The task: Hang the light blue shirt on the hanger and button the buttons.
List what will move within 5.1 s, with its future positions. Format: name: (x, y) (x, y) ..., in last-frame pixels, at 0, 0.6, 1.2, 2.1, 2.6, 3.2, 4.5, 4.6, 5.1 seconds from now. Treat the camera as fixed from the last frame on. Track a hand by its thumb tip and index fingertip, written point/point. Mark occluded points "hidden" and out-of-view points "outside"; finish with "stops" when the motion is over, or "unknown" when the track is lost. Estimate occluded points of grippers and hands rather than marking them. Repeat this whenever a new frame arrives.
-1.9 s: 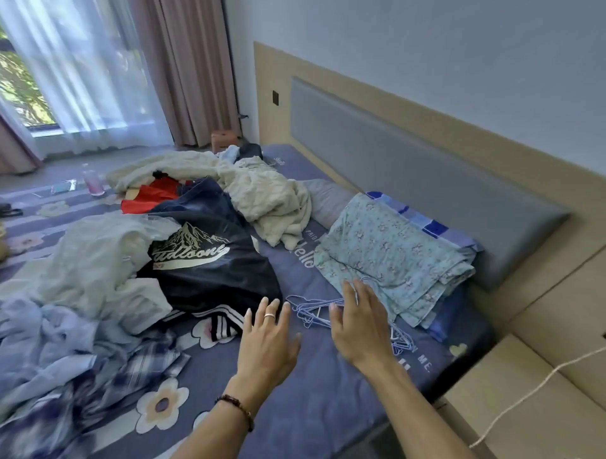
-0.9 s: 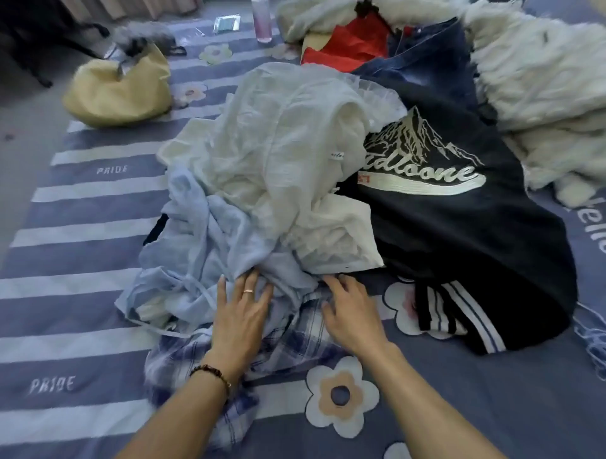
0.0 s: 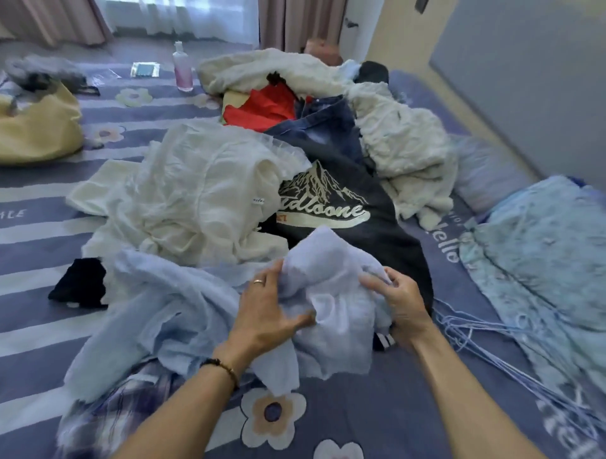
light blue button-up shirt: (256, 308) (385, 350) (452, 357) (588, 413) outside outside hidden hidden hidden
left hand: (316, 311)/(286, 259) (442, 325)/(469, 347) (469, 302)/(474, 319) outside outside outside unknown
right hand: (356, 274)/(362, 282) (513, 340)/(550, 359) (528, 329)/(535, 338) outside outside outside unknown

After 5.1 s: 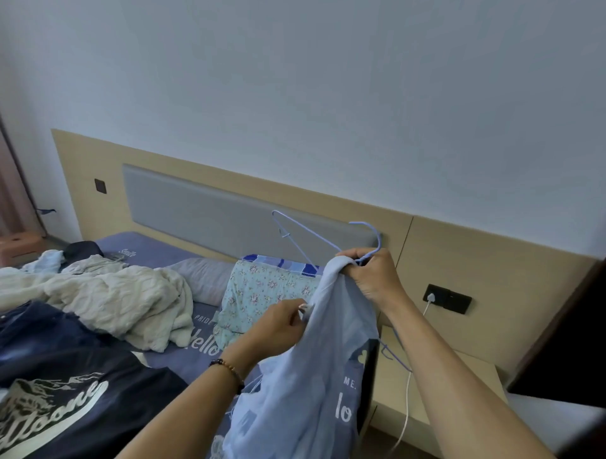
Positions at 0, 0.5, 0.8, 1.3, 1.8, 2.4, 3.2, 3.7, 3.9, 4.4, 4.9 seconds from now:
light blue button-up shirt: (308, 374) (302, 360) (300, 359) (257, 402) (289, 375) (291, 368) (256, 376) (265, 368) (263, 368) (272, 362) (279, 373)
blue wire hanger: (341, 265) (350, 261) (358, 269) (338, 315) (323, 313) (330, 306) (263, 290) (269, 283) (278, 282) (289, 281) (296, 288)
left hand: (298, 320)/(304, 325) (284, 294)/(276, 278) (268, 295)/(251, 302) (241, 294)/(235, 308) (297, 275)/(284, 289) (323, 275)/(311, 284) (239, 278)/(234, 279) (265, 252)/(242, 269) (268, 256)/(251, 269) (228, 285)/(215, 296) (253, 302)/(255, 311)
right hand: (342, 266)/(334, 262) (358, 266)/(347, 265) (359, 279)/(355, 275) (341, 288)/(333, 295) (318, 290)/(318, 273) (323, 286)/(317, 272) (370, 315)/(368, 308) (303, 278)/(307, 282) (290, 274)/(302, 289) (285, 273)/(306, 292) (299, 283)/(319, 292)

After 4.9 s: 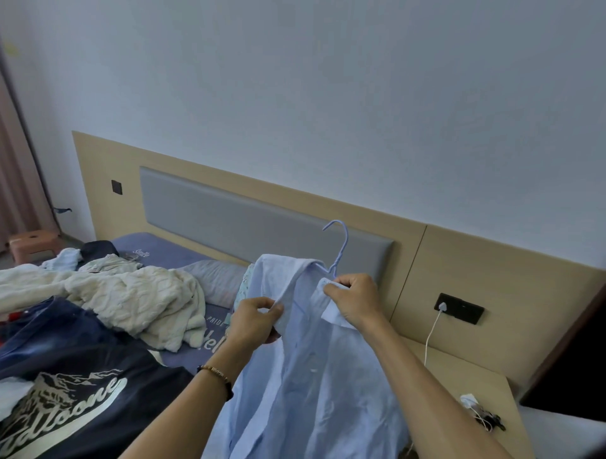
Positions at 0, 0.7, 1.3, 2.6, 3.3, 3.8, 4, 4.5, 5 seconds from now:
light blue button-up shirt: (308, 374) (307, 387) (308, 388) (308, 365) (441, 456) outside outside outside outside
blue wire hanger: (323, 292) (311, 302) (312, 302) (311, 279) (402, 294) (349, 313) (278, 361) (186, 418) (183, 435)
left hand: (280, 304)/(282, 313) (295, 295)/(294, 302) (298, 304)/(303, 305) (280, 322)/(286, 325) (365, 301)/(347, 324) (320, 338)/(327, 344) (257, 384)/(257, 387) (165, 434)/(166, 439) outside
right hand: (327, 287)/(347, 297) (308, 309)/(317, 314) (303, 308)/(315, 321) (328, 273)/(318, 263) (457, 275)/(451, 294) (387, 268)/(399, 288) (306, 324)/(316, 338) (211, 388)/(213, 394) (232, 451)/(228, 448)

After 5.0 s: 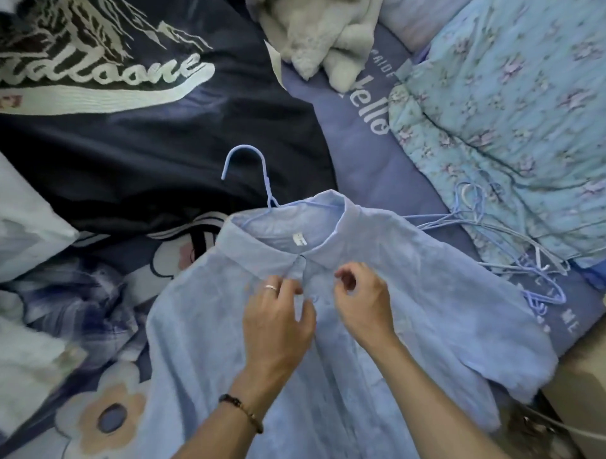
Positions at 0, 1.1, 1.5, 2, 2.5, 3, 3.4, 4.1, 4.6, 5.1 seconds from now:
light blue button-up shirt: (322, 341) (324, 339) (323, 341) (327, 346) (326, 352) (332, 357) (333, 358) (336, 356) (335, 355) (332, 362)
left hand: (309, 297)/(298, 287) (302, 324)/(314, 316) (307, 307)/(308, 312) (306, 298)/(308, 305) (309, 356)/(311, 368) (326, 358)/(332, 364) (327, 361)/(331, 366) (329, 349)/(330, 356) (340, 367)/(324, 368) (332, 399)/(338, 416)
right hand: (340, 284)/(336, 278) (309, 307)/(307, 312) (305, 314)/(306, 315) (328, 307)/(325, 309) (328, 347)/(327, 342) (333, 355)/(332, 360) (332, 355)/(331, 362) (334, 353)/(333, 359) (361, 365)/(354, 368) (342, 397)/(344, 403)

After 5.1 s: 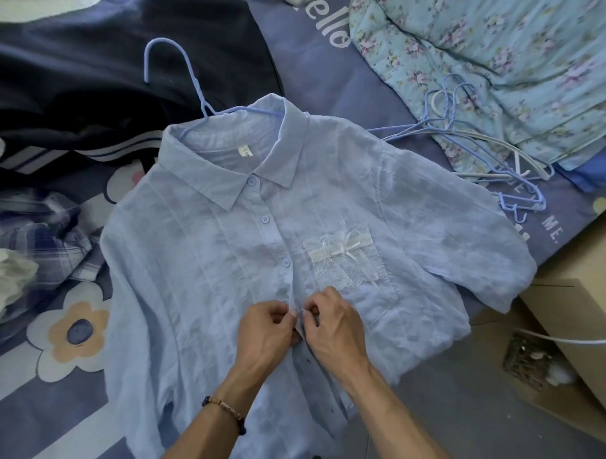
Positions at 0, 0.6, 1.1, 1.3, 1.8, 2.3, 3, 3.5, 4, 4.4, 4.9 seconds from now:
light blue button-up shirt: (286, 270) (285, 272) (284, 269) (284, 270) (281, 277) (284, 285) (283, 297) (283, 288) (283, 288) (287, 292) (294, 305)
left hand: (294, 309)/(299, 323) (300, 315)/(303, 317) (310, 307)/(311, 314) (313, 310)/(312, 318) (326, 346)/(307, 363) (311, 375)/(310, 390) (327, 387)/(333, 389) (330, 370)/(328, 382) (324, 357)/(321, 370) (313, 422)/(305, 427) (348, 435)/(338, 456)
right hand: (303, 307)/(305, 312) (308, 309)/(303, 313) (318, 312)/(311, 311) (320, 310)/(318, 310) (348, 346)/(340, 345) (323, 357)/(322, 355) (331, 374)/(326, 382) (321, 378)/(324, 375) (331, 377)/(331, 381) (348, 409)/(343, 404) (359, 408)/(357, 413)

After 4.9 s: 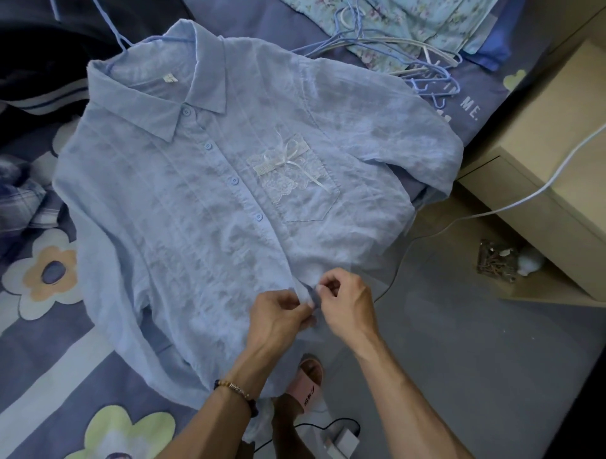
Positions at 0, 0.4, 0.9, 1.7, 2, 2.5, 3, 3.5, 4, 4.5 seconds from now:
left hand: (312, 303)/(306, 319) (341, 298)/(344, 310) (330, 294)/(333, 300) (326, 287)/(328, 292) (326, 284)/(326, 291) (322, 284)/(320, 291) (311, 278)/(308, 273) (292, 264)/(300, 263) (321, 279)/(303, 273) (296, 307)/(309, 262)
right hand: (322, 286)/(320, 289) (343, 291)/(338, 291) (334, 298)/(328, 291) (328, 288)/(327, 285) (329, 286)/(322, 283) (327, 288)/(315, 287) (318, 276)/(322, 288) (341, 297)/(340, 304) (322, 315)/(318, 318) (316, 309)/(322, 302)

